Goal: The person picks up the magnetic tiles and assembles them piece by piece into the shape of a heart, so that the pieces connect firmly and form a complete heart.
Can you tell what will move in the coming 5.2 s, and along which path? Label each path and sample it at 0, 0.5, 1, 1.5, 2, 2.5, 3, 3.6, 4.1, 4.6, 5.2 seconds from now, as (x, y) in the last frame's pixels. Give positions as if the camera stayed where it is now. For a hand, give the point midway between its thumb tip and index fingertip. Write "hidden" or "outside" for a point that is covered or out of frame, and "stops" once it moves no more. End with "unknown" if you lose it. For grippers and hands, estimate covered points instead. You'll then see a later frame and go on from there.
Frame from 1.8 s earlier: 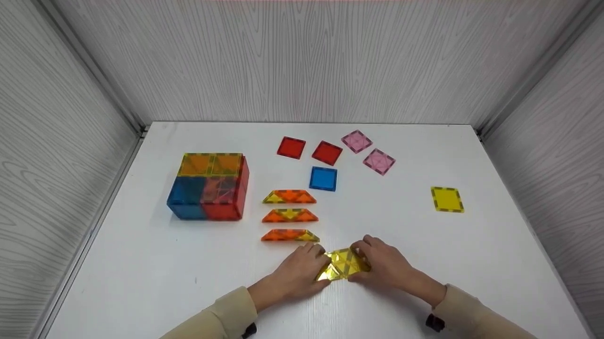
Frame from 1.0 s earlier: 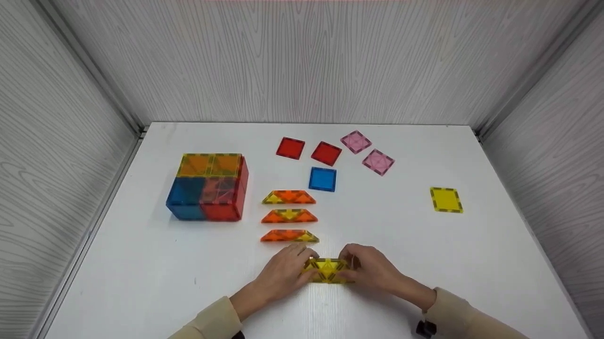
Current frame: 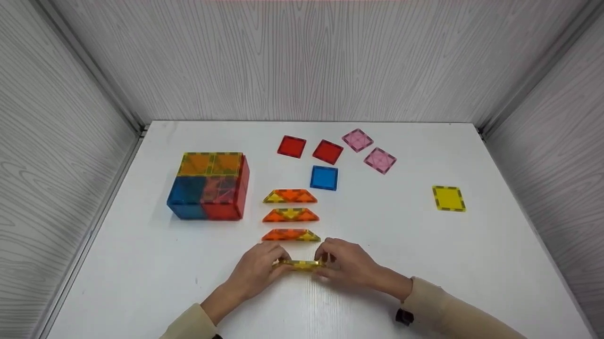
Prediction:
yellow trapezoid of magnetic tiles: (304, 266) (304, 266) (305, 266) (305, 266) (307, 266) (320, 267) (326, 266) (320, 268) stops
orange and yellow tile trapezoid: (291, 235) (291, 235) (291, 235) (291, 235) (291, 235) (291, 235) (291, 235) (291, 235) (298, 235) (314, 234) (314, 234)
yellow square tile: (449, 198) (449, 198) (446, 198) (440, 205) (410, 223) (368, 245) (348, 249) (347, 250) (346, 248) stops
left hand: (286, 260) (287, 261) (287, 261) (287, 261) (288, 262) (303, 261) (311, 260) (278, 228) (284, 229) (302, 228) (297, 230)
right hand: (313, 261) (392, 207) (434, 193) (429, 203) (400, 218) (359, 237) (341, 242) (339, 244) stops

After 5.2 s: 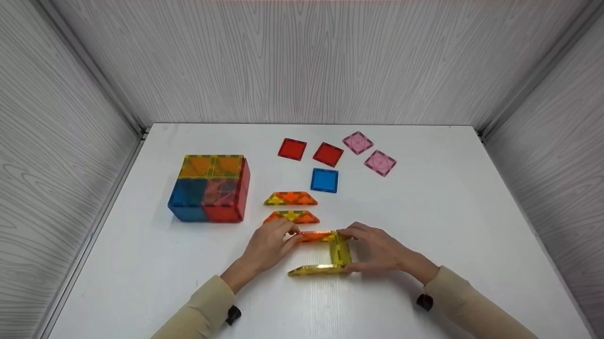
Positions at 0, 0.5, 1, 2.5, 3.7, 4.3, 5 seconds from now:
blue square tile: (325, 181) (325, 181) (324, 180) (335, 233) (332, 252) stops
right hand: (334, 247) (340, 206) (326, 182) (337, 234) unknown

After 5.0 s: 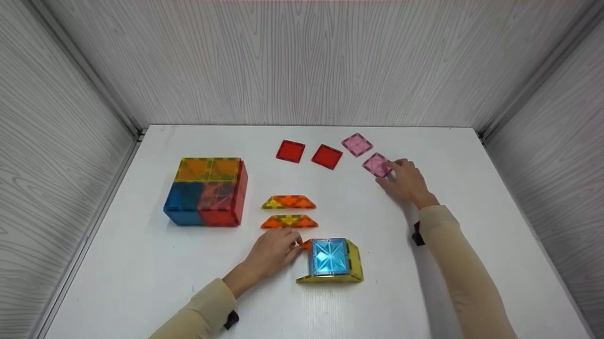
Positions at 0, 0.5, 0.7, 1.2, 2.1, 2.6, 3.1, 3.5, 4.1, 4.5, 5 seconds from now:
orange and yellow tile trapezoid: (308, 245) (308, 245) (308, 245) (307, 245) hidden hidden hidden hidden (329, 244) (324, 248) (316, 256)
yellow square tile: (355, 260) (355, 260) (355, 260) (355, 260) (355, 260) (355, 260) (354, 262) (354, 260) (356, 265) (354, 268) (345, 271)
blue square tile: (330, 257) (330, 257) (330, 257) (330, 257) (330, 257) (330, 257) (330, 256) (330, 256) (331, 263) (326, 272) (314, 282)
pink square tile: (378, 166) (376, 176) (374, 183) (363, 197) (334, 227) (314, 235) (300, 258) (302, 260) (302, 264) (299, 267) (287, 269)
left hand: (300, 243) (300, 242) (300, 242) (299, 236) (335, 220) (314, 231) (300, 251) (303, 256) (303, 260) (300, 260) (292, 253)
right hand: (377, 168) (376, 179) (375, 183) (364, 199) (339, 228) (342, 234) (343, 251) (340, 254) (346, 244) (340, 252) (329, 258)

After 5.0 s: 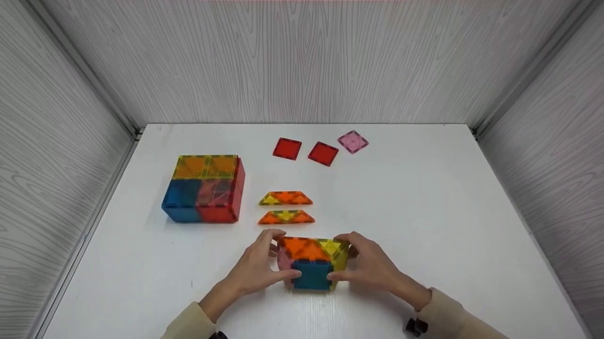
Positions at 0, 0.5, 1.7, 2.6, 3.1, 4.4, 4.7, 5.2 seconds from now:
orange and yellow tile trapezoid: (312, 250) (284, 258) (208, 238) (198, 221) stops
yellow square tile: (341, 263) hidden hidden hidden (228, 231) hidden hidden hidden
blue square tile: (311, 276) (280, 280) (207, 258) (196, 241) stops
red square tile: (323, 153) (323, 153) (323, 153) (323, 153) (323, 153) (323, 153) (323, 153) (333, 166)
left hand: (289, 247) (262, 253) (186, 238) (170, 221) (182, 216) (275, 211) (274, 212) (280, 216)
right hand: (326, 252) (297, 258) (226, 234) (212, 221) (224, 218) (327, 158) (324, 162) (334, 178)

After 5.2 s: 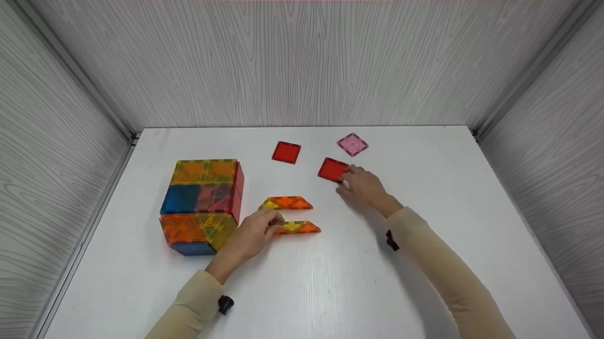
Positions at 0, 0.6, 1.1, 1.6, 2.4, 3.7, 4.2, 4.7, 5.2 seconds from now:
orange and yellow tile trapezoid: (293, 227) (305, 233) (307, 234) (308, 233) (310, 234) (319, 236) stops
orange and yellow tile trapezoid: (286, 202) (286, 202) (286, 202) (286, 202) (286, 202) (286, 202) (286, 203) (297, 204) (315, 206)
red square tile: (333, 170) (346, 183) (345, 182) (345, 187) (355, 207) (344, 223) stops
left hand: (280, 222) (291, 227) (294, 227) (293, 227) (297, 227) (293, 208) (275, 193) (287, 197) (306, 199)
right hand: (334, 181) (349, 193) (337, 181) (336, 183) (346, 201) (336, 217) stops

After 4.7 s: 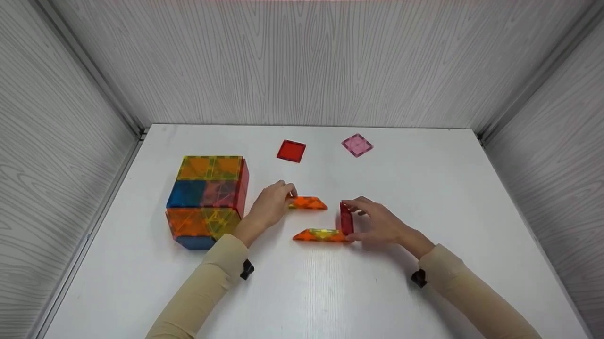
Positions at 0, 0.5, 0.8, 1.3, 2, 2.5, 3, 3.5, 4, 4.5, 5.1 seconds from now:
orange and yellow tile trapezoid: (301, 202) (318, 205) (321, 205) (320, 204) (320, 204) (320, 204) (320, 204) (320, 204) (320, 204) (320, 204) hidden
red square tile: (292, 151) (292, 151) (292, 151) (292, 151) (292, 151) (288, 158) (288, 159) (288, 162) (299, 165) (310, 174) (327, 210)
left hand: (291, 195) (309, 198) (314, 197) (305, 171) (295, 159) (289, 165) (290, 155) (287, 159) (298, 164) (309, 176) (327, 214)

